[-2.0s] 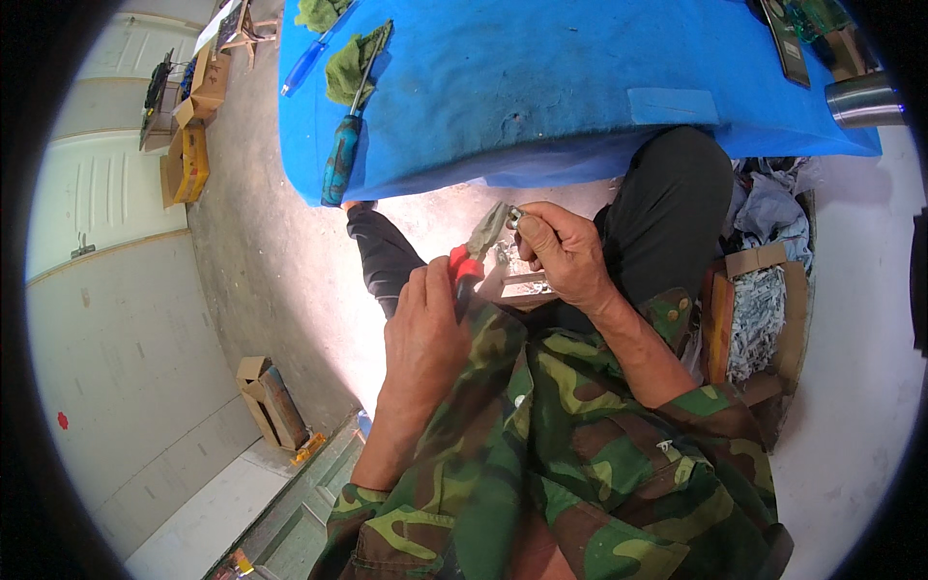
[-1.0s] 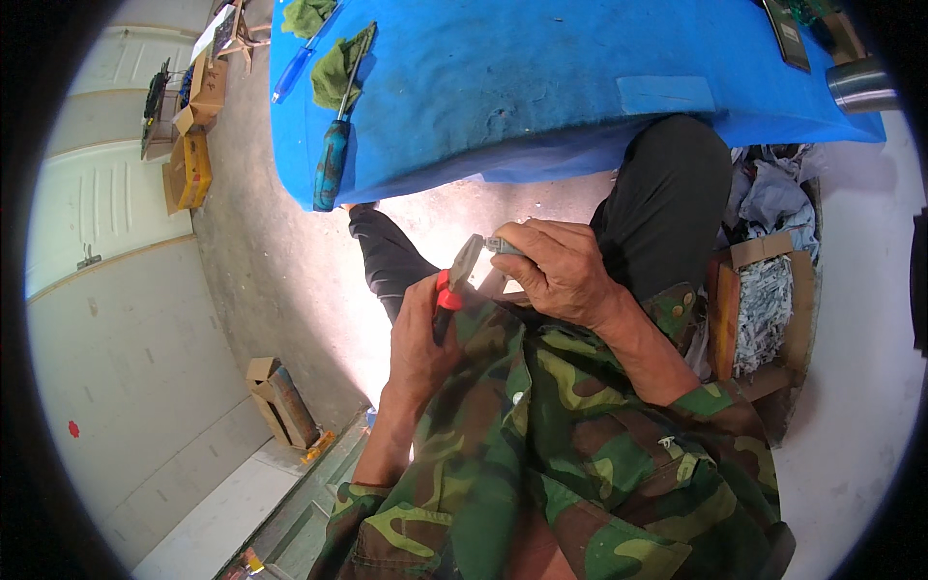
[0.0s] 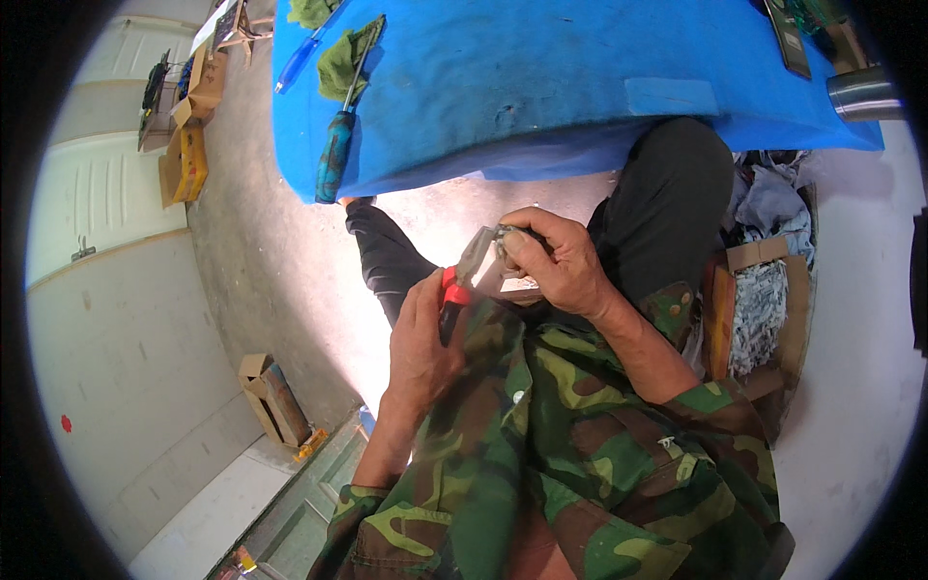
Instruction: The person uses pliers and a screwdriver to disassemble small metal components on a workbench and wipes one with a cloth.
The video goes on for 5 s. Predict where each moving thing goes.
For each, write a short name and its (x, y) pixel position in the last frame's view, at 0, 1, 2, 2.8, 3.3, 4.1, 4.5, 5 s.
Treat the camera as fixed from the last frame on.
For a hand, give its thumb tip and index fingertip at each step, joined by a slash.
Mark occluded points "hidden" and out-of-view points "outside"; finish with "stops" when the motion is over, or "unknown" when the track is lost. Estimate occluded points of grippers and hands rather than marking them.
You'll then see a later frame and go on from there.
red-handled pliers: (460, 283) (468, 276) (461, 281) (454, 284) (446, 293) (429, 323) (427, 357) (446, 358)
small metal component: (506, 235) (509, 225) (500, 234) (528, 158) (554, 133) (504, 269) (499, 316) (527, 330)
left hand: (459, 309)/(447, 268) (465, 306)/(453, 266) (458, 313)/(447, 275) (456, 310)/(451, 281) (457, 321)/(447, 294) (445, 344)/(428, 304) (442, 371)/(426, 337) (457, 375)/(444, 338)
right hand: (510, 243)/(499, 239) (519, 221)/(506, 244) (513, 225)/(508, 255) (530, 179)/(511, 186) (562, 135)/(540, 165) (525, 245)/(481, 309) (514, 292)/(460, 339) (553, 324)/(494, 302)

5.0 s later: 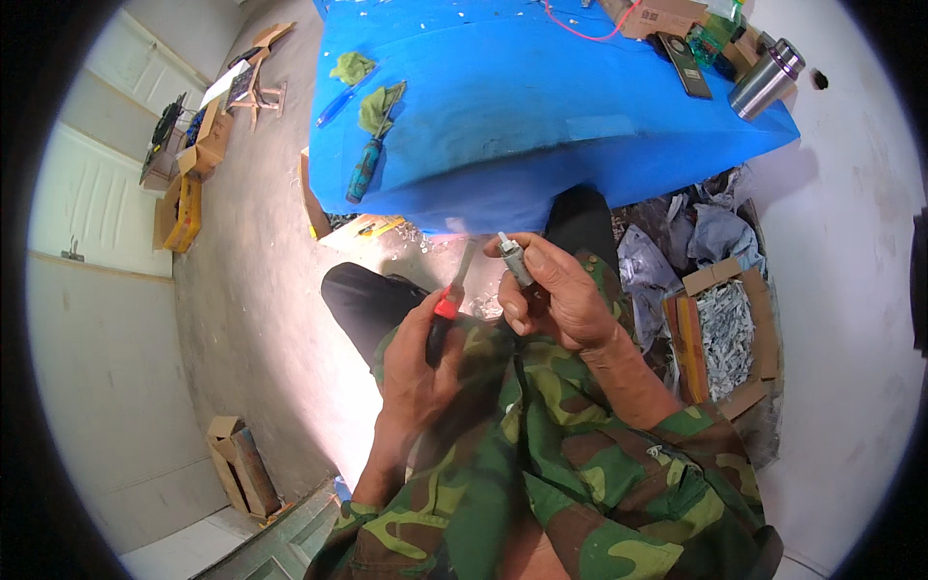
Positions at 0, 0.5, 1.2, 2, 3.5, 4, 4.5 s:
red-handled pliers: (450, 302) (339, 223) (336, 158) (337, 148) (337, 148) hidden hidden
teal-handled screwdriver: (373, 151) (373, 151) (373, 151) (366, 152) (372, 110) (384, 79) (383, 69)
small metal component: (515, 261) (501, 171) (461, 139) stops
left hand: (455, 335)/(446, 294) (355, 245)/(344, 236) (349, 174)/(324, 163) (359, 188)/(345, 169) (360, 116)/(344, 113) (405, 68)/(382, 65) (413, 58)/(381, 60)
right hand: (533, 245)/(488, 247) (506, 176)/(498, 165) (469, 144)/(467, 132) (473, 147)/(467, 135) (467, 148)/(464, 137) (465, 148)/(463, 137) (431, 116)/(421, 75)

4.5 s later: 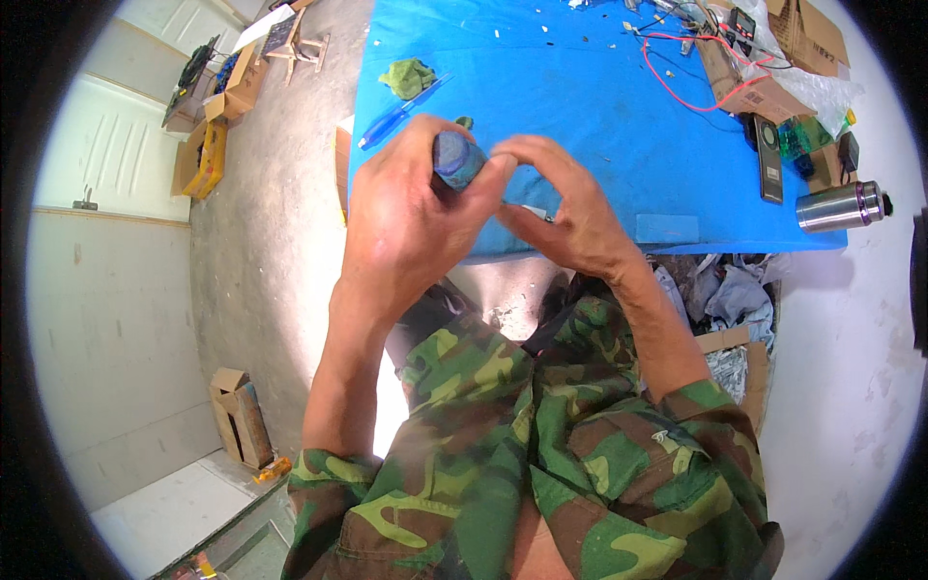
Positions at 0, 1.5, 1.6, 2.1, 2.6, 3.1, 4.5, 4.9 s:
red-handled pliers: hidden (331, 181) (316, 171) (354, 148) (292, 187) (209, 152) (406, 175) (304, 136)
teal-handled screwdriver: (460, 164) (512, 144) (508, 143) (499, 149) (507, 151) (535, 136) (526, 160) (532, 165)
left hand: (503, 167)/(460, 152) (336, 218)/(321, 179) (325, 224)/(301, 149) (347, 194)/(318, 116) (315, 224)/(264, 157) (215, 192)/(212, 147) (421, 232)/(367, 152) (229, 223)/(222, 133)
right hand: (505, 213)/(502, 158) (455, 159)/(466, 155) (453, 160)/(464, 156) (449, 167)/(459, 159) (457, 168)/(469, 162) (476, 149)/(489, 146) (468, 177)/(480, 166) (462, 182)/(475, 178)

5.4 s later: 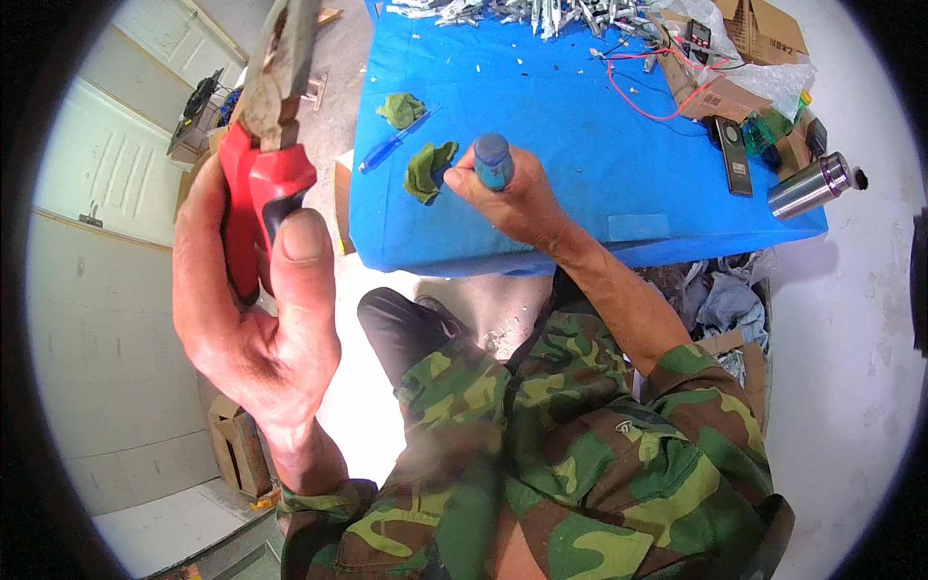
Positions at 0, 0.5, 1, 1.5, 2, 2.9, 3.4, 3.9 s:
red-handled pliers: (268, 162) (390, 157) (386, 182) (386, 174) (403, 165) (414, 166) (458, 165) (485, 157)
teal-handled screwdriver: (493, 167) (506, 162) (504, 165) (507, 162) (509, 164) (515, 165) (501, 175) (503, 169)
left hand: (318, 205)/(251, 149) (378, 193)/(359, 145) (385, 214)/(363, 178) (379, 209)/(366, 171) (403, 207)/(377, 159) (420, 210)/(395, 159) (451, 213)/(426, 152) (412, 191)/(390, 142)

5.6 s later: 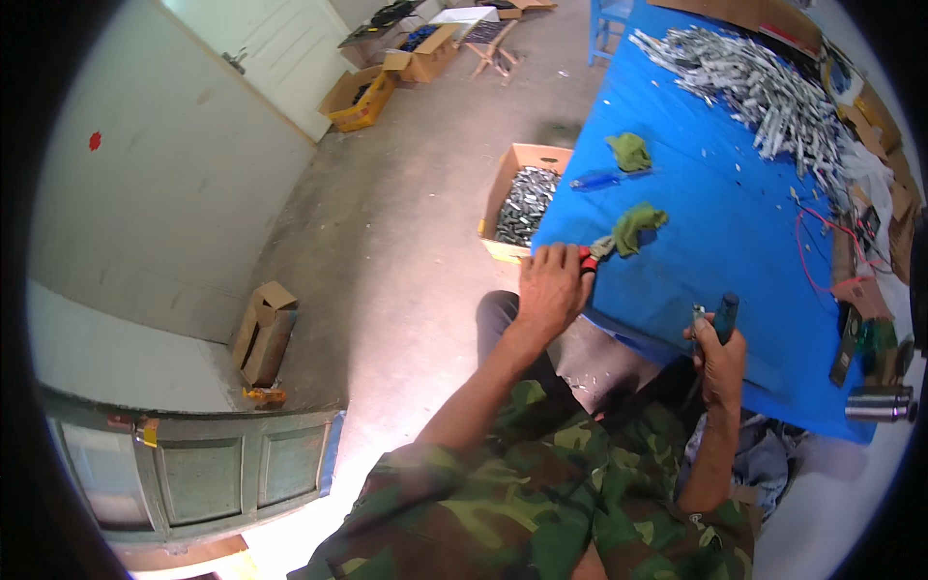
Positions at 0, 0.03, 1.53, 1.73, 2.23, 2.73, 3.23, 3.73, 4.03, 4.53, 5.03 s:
teal-handled screwdriver: (724, 322) (724, 328) (684, 405) (682, 409) (686, 402) (682, 402) (678, 407) (679, 409) (684, 405) (694, 398) (683, 399)
small metal component: (699, 315) (700, 321) (650, 394) (646, 399) (645, 400) (642, 394) (638, 392) (638, 397) (643, 397) (655, 389) (641, 389)
left hand: (588, 278)/(577, 252) (589, 279)/(578, 252) (636, 401)/(641, 381) (637, 402)/(643, 385) (634, 404)/(638, 395) (635, 402)/(641, 383) (626, 389)/(631, 382) (628, 392)/(634, 395) (631, 396)/(631, 406) (632, 400)/(632, 397) (628, 393)/(628, 387)
right hand: (698, 320)/(699, 321) (701, 324)/(700, 325) (655, 407)/(659, 391) (652, 414)/(657, 395) (659, 405)/(654, 394) (653, 404)/(652, 388) (647, 410)/(652, 388) (646, 409)/(651, 390) (656, 404)/(657, 387) (672, 399)/(668, 381) (656, 400)/(655, 378)

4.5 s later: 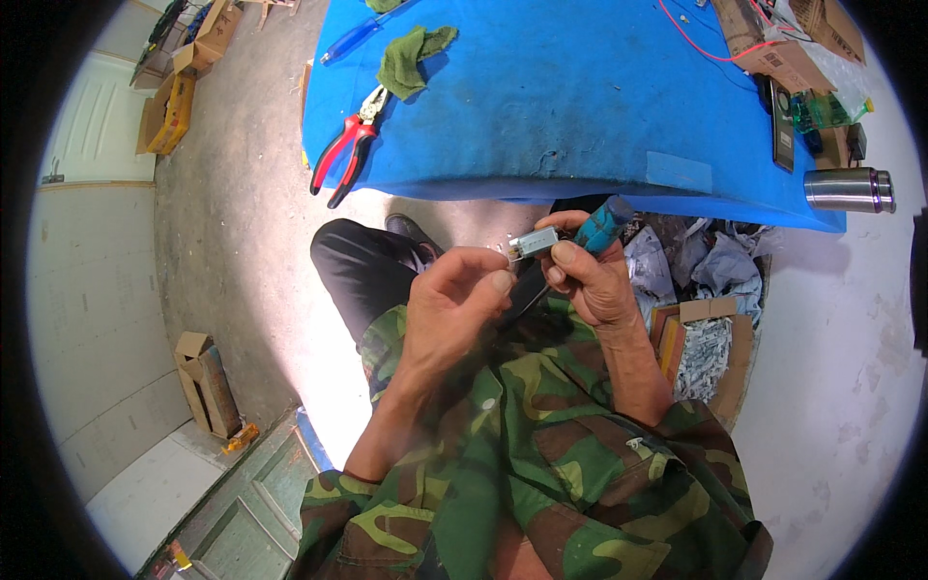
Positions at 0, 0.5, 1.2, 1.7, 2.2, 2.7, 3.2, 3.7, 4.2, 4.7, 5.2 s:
teal-handled screwdriver: (592, 236) (578, 243) (609, 223) (614, 229) (598, 227) (647, 236) (709, 267) (748, 237) (688, 119) (696, 132) (700, 133)
small metal component: (534, 242) (514, 250) (291, 292) (284, 298) (284, 299) (314, 278) hidden hidden hidden hidden hidden
left hand: (501, 274)/(502, 267) (488, 267)/(487, 259) (281, 305)/(287, 301) (277, 312)/(284, 308) (275, 313)/(281, 308) (304, 282)/(306, 283) (297, 220)/(302, 217) (314, 255)/(316, 254) (329, 285)/(331, 282) (334, 310)/(335, 309) (320, 333)/(321, 329)
right hand: (559, 249)/(544, 226) (538, 258)/(525, 229) (595, 209)/(585, 197) (600, 215)/(591, 205) (584, 210)/(577, 206) (654, 210)/(642, 201) (727, 249)/(715, 248) (742, 233)/(735, 229) (689, 136)/(679, 106) (702, 134)/(691, 109) (690, 138)/(713, 121)

